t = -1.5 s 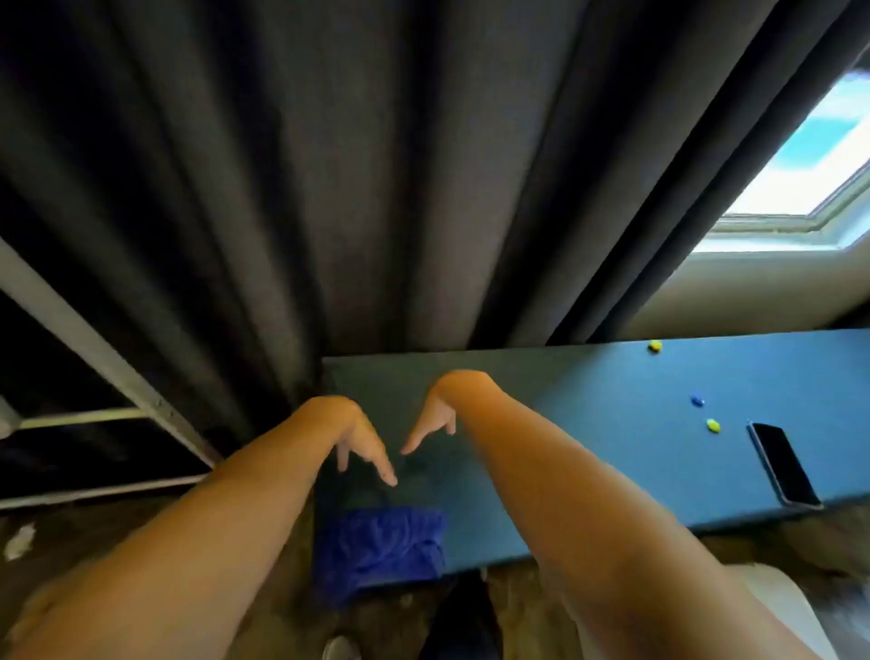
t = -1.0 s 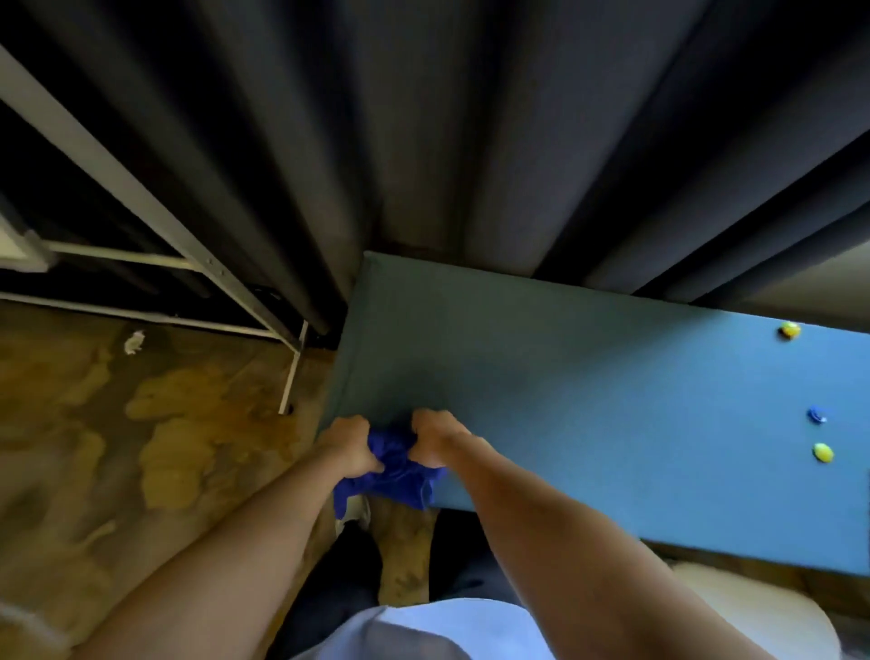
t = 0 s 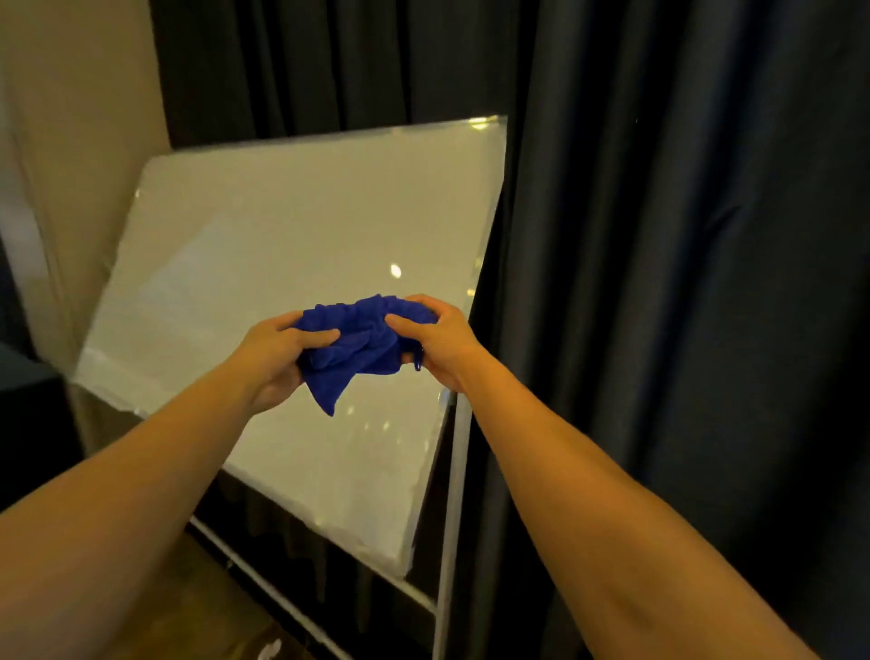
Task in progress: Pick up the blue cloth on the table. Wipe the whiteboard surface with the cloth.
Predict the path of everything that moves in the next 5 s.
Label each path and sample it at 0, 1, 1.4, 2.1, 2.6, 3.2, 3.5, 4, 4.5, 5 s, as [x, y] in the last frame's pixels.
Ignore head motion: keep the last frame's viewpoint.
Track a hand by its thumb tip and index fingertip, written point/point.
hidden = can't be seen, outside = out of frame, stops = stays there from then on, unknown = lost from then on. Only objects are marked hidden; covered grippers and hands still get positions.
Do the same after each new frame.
blue cloth: [360, 340] [396, 123] [376, 126] [360, 137] [388, 136] [405, 137] [393, 136] [404, 134] [355, 136] [426, 128]
left hand: [337, 336]/[338, 317] [387, 122]/[385, 107] [390, 118]/[388, 116] [367, 150]/[365, 140] [367, 154]/[364, 136] [374, 165]/[366, 129] [368, 164]/[362, 128] [357, 168]/[346, 133] [337, 175]/[325, 143] [367, 166]/[359, 128]
right hand: [388, 320]/[389, 313] [415, 115]/[419, 108] [390, 115]/[386, 91] [358, 152]/[367, 122] [386, 147]/[399, 116] [394, 139]/[414, 111] [394, 146]/[407, 119] [407, 132]/[421, 110] [362, 143]/[364, 123] [430, 129]/[449, 110]

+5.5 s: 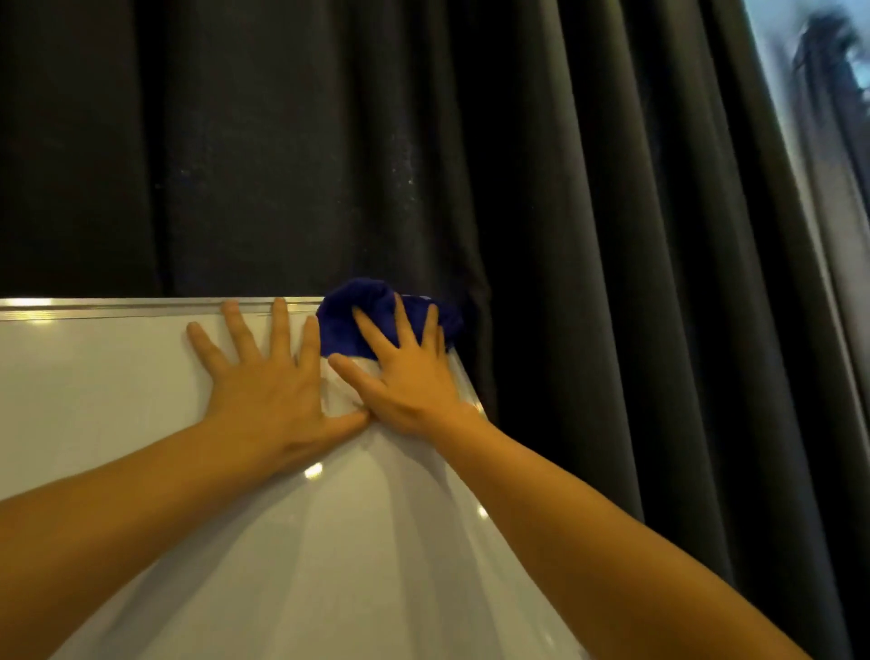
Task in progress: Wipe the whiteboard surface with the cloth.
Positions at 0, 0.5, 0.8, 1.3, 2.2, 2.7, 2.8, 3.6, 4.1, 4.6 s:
blue cloth: [385, 320] [405, 293] [424, 346] [519, 624] outside outside outside outside outside hidden
left hand: [376, 403]/[309, 310] [385, 414]/[322, 309] [375, 454]/[329, 335] [439, 636]/[441, 474] outside outside outside outside unknown
right hand: [339, 359]/[364, 305] [350, 296]/[383, 258] [372, 345]/[430, 320] [459, 622]/[513, 577] outside outside outside outside outside unknown

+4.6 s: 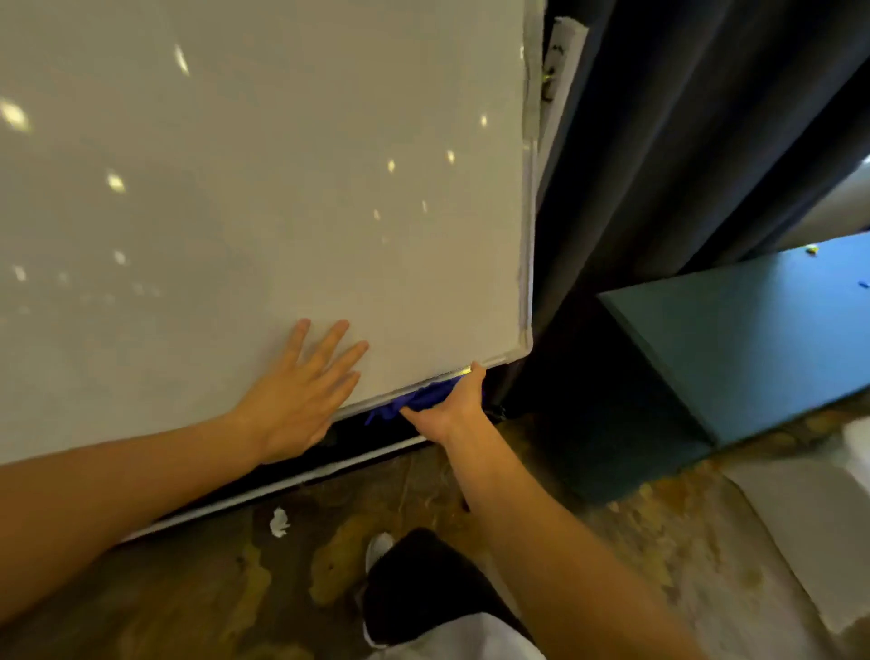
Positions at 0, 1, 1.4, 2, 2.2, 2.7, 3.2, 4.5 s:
blue cloth: [421, 399] [478, 348] [446, 354] [368, 391] [401, 387] [418, 390] [320, 430] [172, 476]
left hand: [335, 412]/[360, 359] [376, 375]/[372, 379] [342, 400]/[343, 404] [421, 369]/[408, 373] [436, 369]/[422, 376] [442, 345]/[434, 375] [439, 353]/[436, 387] [329, 391]/[349, 404]
right hand: [464, 350]/[423, 355] [513, 398]/[472, 387] [488, 392]/[441, 398] [428, 394]/[395, 424] [439, 373]/[428, 401] [447, 371]/[437, 404] [338, 404]/[332, 433] [201, 464]/[157, 499]

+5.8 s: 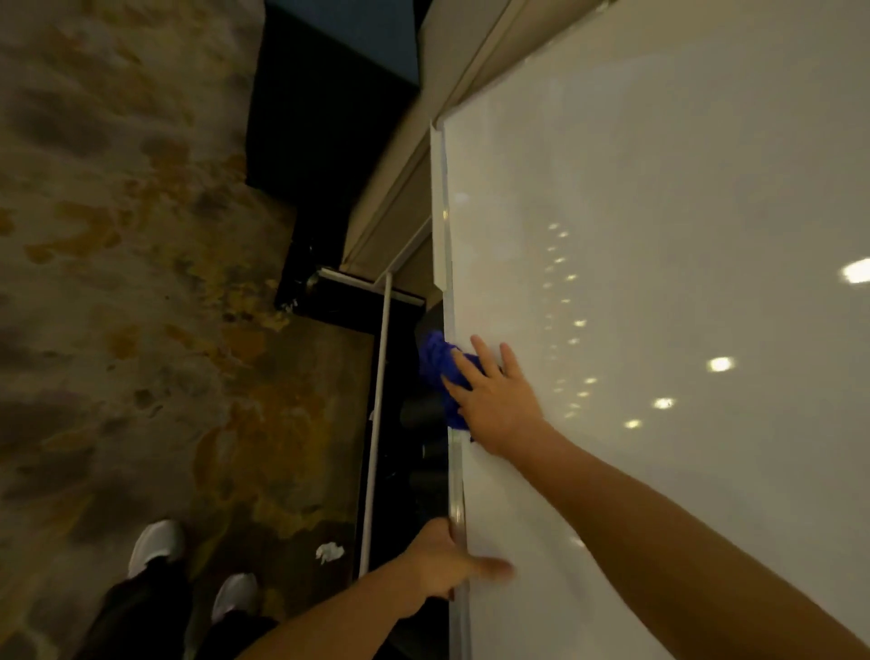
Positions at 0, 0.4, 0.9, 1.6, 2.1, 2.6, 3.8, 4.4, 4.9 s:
blue cloth: [450, 378] [441, 329] [449, 285] [449, 127] [447, 156] [446, 145] [526, 63] [565, 46] [612, 25]
left hand: [515, 571]/[490, 542] [503, 459]/[477, 445] [459, 316]/[470, 308] [424, 114]/[449, 151] [421, 104]/[453, 144] [428, 101]/[454, 150] [499, 92]/[487, 118] [541, 52]/[552, 56] [540, 44]/[543, 56]
right hand: [457, 417]/[441, 377] [449, 359]/[437, 323] [467, 289]/[444, 287] [439, 152]/[438, 138] [417, 158]/[440, 148] [426, 162]/[438, 120] [517, 63]/[550, 45] [535, 63]/[548, 36] [573, 33]/[604, 23]

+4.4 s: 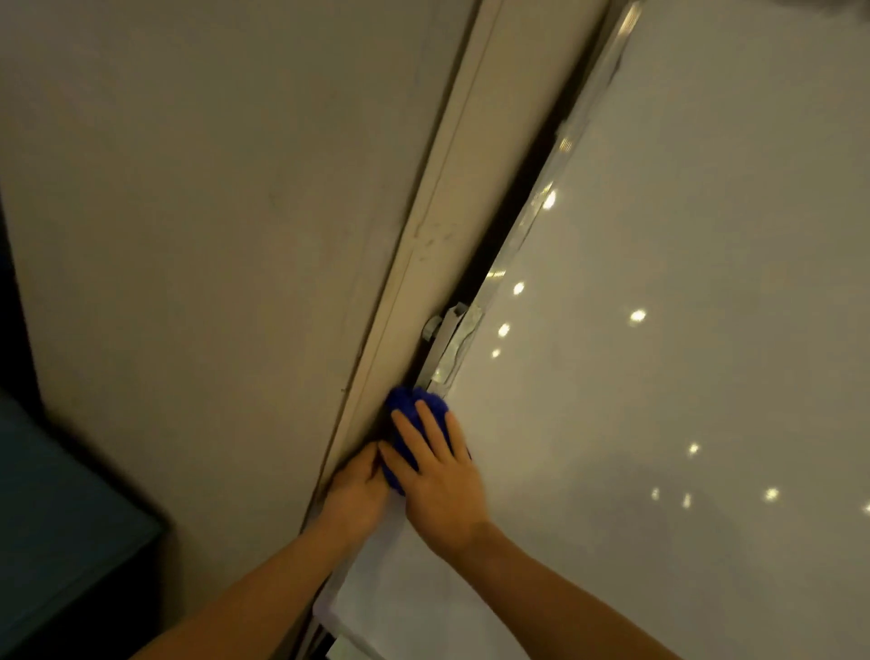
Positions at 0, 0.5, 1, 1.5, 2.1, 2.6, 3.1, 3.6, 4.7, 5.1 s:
blue cloth: [416, 433] [459, 390] [483, 360] [533, 179] [581, 112] [627, 38] outside outside outside outside
left hand: [389, 456]/[397, 439] [387, 458]/[383, 442] [439, 431]/[409, 386] [554, 342]/[500, 304] [606, 273]/[548, 250] [647, 226]/[592, 164] [722, 97]/[680, 21] [868, 90]/outside [823, 70]/outside outside
right hand: [403, 482]/[383, 438] [430, 434]/[438, 384] [459, 377]/[474, 327] [509, 207]/[525, 169] [546, 138]/[589, 76] [599, 60]/outside [688, 6]/outside outside outside outside

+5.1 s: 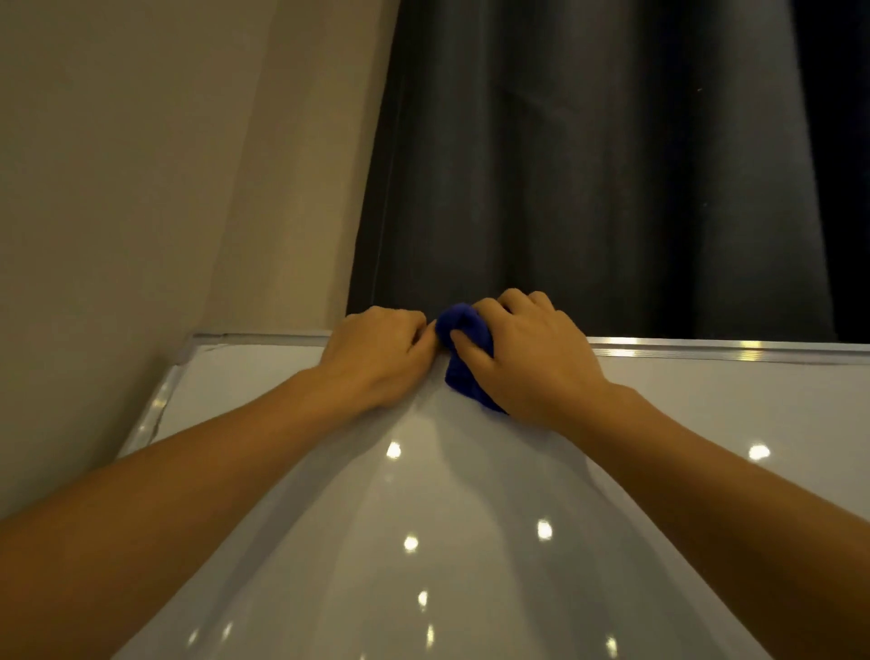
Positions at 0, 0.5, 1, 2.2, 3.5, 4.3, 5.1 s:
blue cloth: [470, 354] [675, 350] outside outside outside outside hidden
left hand: [443, 319]/[420, 352] [687, 376]/[613, 344] outside/[864, 353] outside outside outside outside
right hand: [452, 332]/[469, 322] [679, 359]/[661, 319] outside outside outside outside unknown

